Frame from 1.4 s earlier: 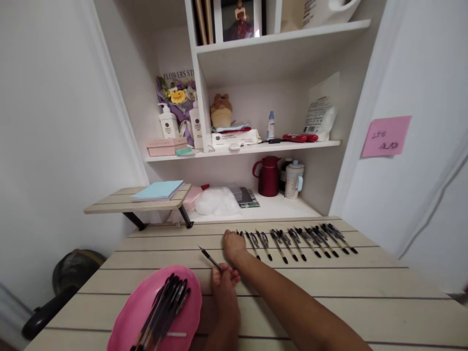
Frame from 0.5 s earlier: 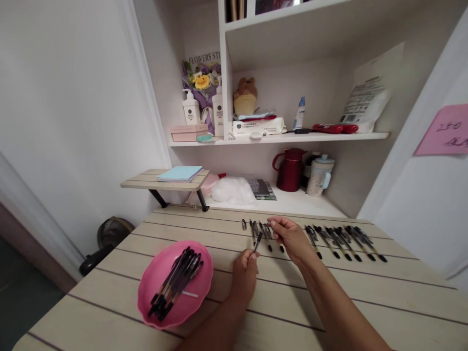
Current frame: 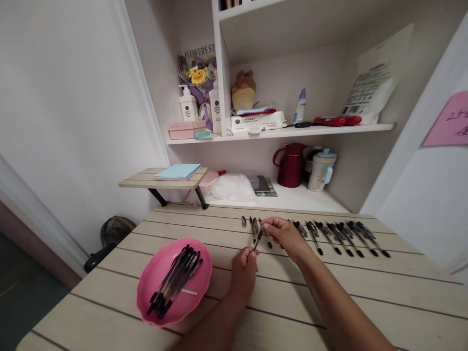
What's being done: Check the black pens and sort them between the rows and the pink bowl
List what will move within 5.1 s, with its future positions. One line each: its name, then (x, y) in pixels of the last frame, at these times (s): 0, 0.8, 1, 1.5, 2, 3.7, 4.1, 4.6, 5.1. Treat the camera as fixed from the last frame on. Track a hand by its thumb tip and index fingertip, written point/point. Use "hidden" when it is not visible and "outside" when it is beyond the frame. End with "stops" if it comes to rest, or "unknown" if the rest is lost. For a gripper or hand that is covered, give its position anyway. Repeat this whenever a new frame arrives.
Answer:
black gel pen: (256, 243) (255, 245) (255, 246) (256, 246) (256, 245) (235, 238) (235, 237) (256, 244) (258, 243)
clear pen cap with black clip: (244, 221) (244, 221) (244, 221) (244, 221) (244, 221) hidden hidden (277, 213) (271, 215)
left hand: (255, 254)/(261, 257) (253, 254)/(259, 262) (254, 254)/(259, 260) (255, 254)/(260, 258) (254, 254)/(260, 257) (240, 245)/(243, 253) (238, 246)/(243, 250) (255, 252)/(262, 261) (257, 253)/(263, 261)
right hand: (263, 224)/(262, 225) (260, 227)/(263, 231) (260, 226)/(264, 233) (262, 227)/(261, 230) (263, 228)/(262, 228) (243, 218)/(246, 218) (238, 227)/(236, 227) (275, 214)/(277, 209) (269, 217)/(269, 213)

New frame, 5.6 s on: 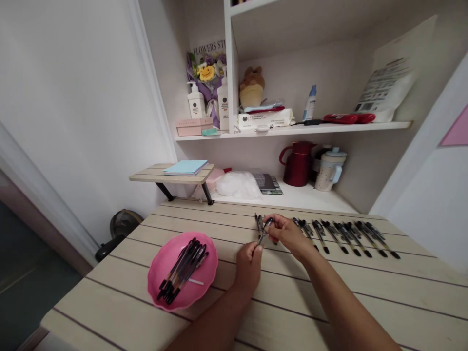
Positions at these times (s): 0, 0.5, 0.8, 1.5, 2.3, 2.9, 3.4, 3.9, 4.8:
black gel pen: (261, 238) (261, 239) (256, 236) (170, 269) (171, 265) stops
black gel pen: (257, 223) (257, 223) (257, 223) (257, 223) (240, 245) (239, 255) (244, 251) (264, 259) (262, 254)
left hand: (261, 247)/(265, 255) (260, 249)/(265, 255) (250, 244)/(253, 243) (183, 265)/(181, 263) (244, 249)/(246, 250) (242, 247)/(249, 255) (251, 251)/(255, 256) (264, 263)/(267, 269) (260, 262)/(263, 267)
right hand: (266, 230)/(264, 222) (263, 231)/(262, 225) (278, 217)/(271, 217) (275, 222)/(272, 224) (246, 254)/(250, 264) (260, 224)/(262, 219) (269, 234)/(267, 237) (274, 227)/(274, 225) (265, 237)/(265, 233)

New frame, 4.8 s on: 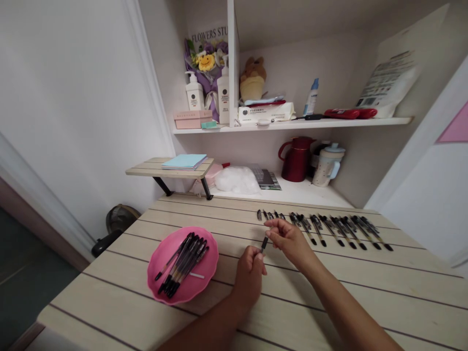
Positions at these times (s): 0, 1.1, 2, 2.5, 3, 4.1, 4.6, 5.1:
clear pen cap with black clip: (259, 214) (259, 214) (259, 214) (259, 214) (259, 214) (268, 215) (261, 232) (266, 236)
left hand: (260, 256)/(263, 260) (261, 254)/(263, 258) (261, 254)/(264, 258) (261, 254)/(263, 258) (258, 248)/(260, 253) (256, 246)/(259, 252) (260, 253)/(260, 253) (262, 257)/(263, 253)
right hand: (266, 231)/(265, 227) (267, 232)/(265, 233) (266, 238)/(266, 235) (267, 236)/(266, 235) (274, 214)/(271, 218) (269, 215)/(266, 212) (261, 230)/(260, 230) (266, 234)/(266, 240)

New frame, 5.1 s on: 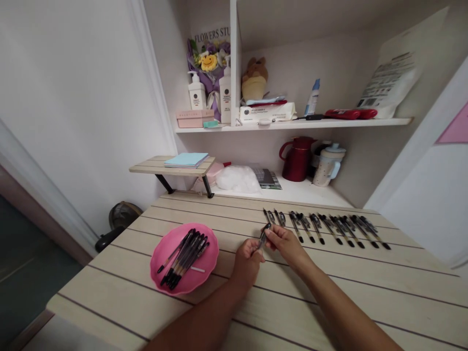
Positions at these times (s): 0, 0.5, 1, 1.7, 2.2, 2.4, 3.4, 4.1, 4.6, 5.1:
black gel pen: (260, 244) (208, 235) (187, 250) hidden hidden hidden hidden hidden hidden hidden
black gel pen: (267, 216) (267, 216) (267, 216) (256, 236) (248, 245) (247, 242) (277, 248) (286, 242) (297, 241) (300, 244)
clear pen cap with black clip: (265, 232) (218, 225) hidden hidden hidden hidden hidden hidden hidden hidden
left hand: (261, 252)/(262, 249) (206, 240)/(209, 240) (189, 249)/(186, 248) (250, 237)/(252, 239) (248, 236)/(251, 240) (248, 236)/(252, 240) (273, 256)/(279, 257) (278, 247)/(286, 250) (283, 244)/(289, 247) (285, 248)/(290, 252)
right hand: (265, 230)/(265, 236) (265, 253)/(266, 263) (264, 254)/(266, 263) (262, 245)/(264, 254) (274, 222)/(279, 224) (271, 221)/(277, 222) (285, 232)/(282, 231) (285, 225)/(284, 229) (301, 223)/(286, 221) (296, 228)/(286, 225)

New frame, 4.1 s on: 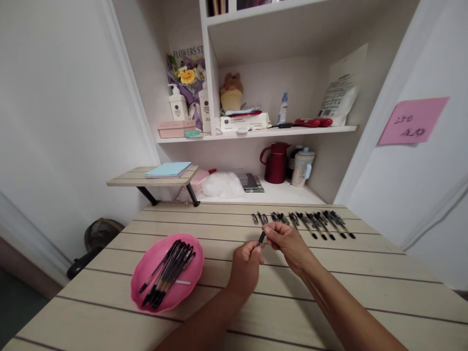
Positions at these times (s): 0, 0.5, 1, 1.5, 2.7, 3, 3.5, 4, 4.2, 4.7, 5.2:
black gel pen: (259, 244) (262, 241) (264, 243) (260, 245) (243, 250) (243, 246) (257, 252) (257, 252) (257, 252) (257, 253) (242, 249)
clear pen cap with black clip: (254, 218) (254, 218) (254, 218) (254, 218) (251, 211) (245, 224) (271, 227) (262, 240) (260, 242) (260, 244) (251, 239)
left hand: (259, 249)/(267, 252) (263, 247)/(268, 248) (264, 250)/(270, 253) (261, 251)/(265, 255) (244, 248)/(249, 250) (245, 249)/(250, 251) (258, 257)/(262, 260) (258, 259)/(262, 263) (257, 259)/(260, 266) (257, 260)/(260, 266) (239, 257)/(248, 253)
right hand: (263, 227)/(264, 232) (276, 225)/(264, 224) (271, 229)/(264, 227) (264, 233)/(265, 235) (253, 219)/(250, 215) (247, 228)/(247, 229) (273, 226)/(274, 225) (262, 239)/(260, 235) (259, 241)/(258, 240) (262, 240)/(258, 242) (264, 241)/(260, 248)

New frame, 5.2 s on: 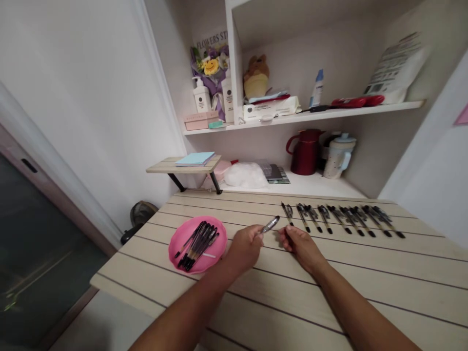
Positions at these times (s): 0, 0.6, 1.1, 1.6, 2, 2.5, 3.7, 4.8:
black gel pen: (263, 230) (197, 245) (201, 249) (204, 253) stops
black gel pen: (287, 215) (287, 215) (287, 215) (286, 214) (264, 221) (262, 227) (284, 227) (283, 227)
left hand: (260, 238)/(269, 235) (196, 242)/(196, 240) (224, 238)/(224, 229) (276, 236)/(276, 231) (265, 220)/(266, 221) (264, 219)/(267, 221) (285, 232)/(289, 233) (285, 232)/(289, 233)
right hand: (286, 227)/(281, 234) (283, 229)/(279, 235) (277, 231)/(277, 239) (285, 223)/(286, 226) (272, 228)/(274, 235) (291, 214)/(291, 208) (294, 206)/(292, 207) (291, 207)/(288, 213)

